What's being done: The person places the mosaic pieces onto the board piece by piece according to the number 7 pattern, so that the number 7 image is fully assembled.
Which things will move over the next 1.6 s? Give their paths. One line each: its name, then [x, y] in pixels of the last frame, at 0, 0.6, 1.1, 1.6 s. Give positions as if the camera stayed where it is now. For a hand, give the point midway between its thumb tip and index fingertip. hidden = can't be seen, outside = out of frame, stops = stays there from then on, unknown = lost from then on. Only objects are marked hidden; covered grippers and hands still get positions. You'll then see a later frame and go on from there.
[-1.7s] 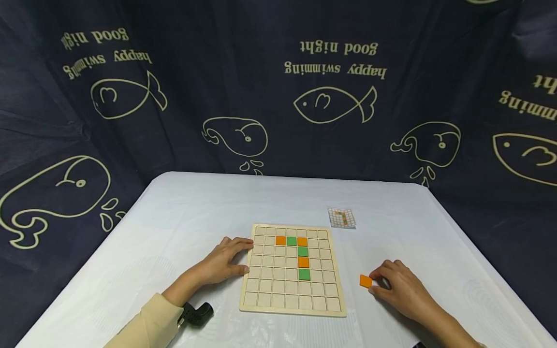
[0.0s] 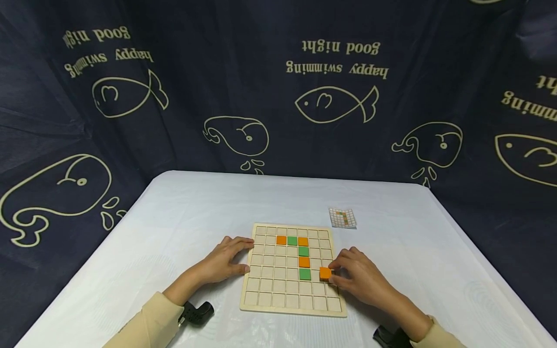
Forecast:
orange square mosaic tile: [326, 274] [312, 280] [307, 285] [305, 286]
right hand: [331, 276] [317, 283] [312, 289] [310, 291]

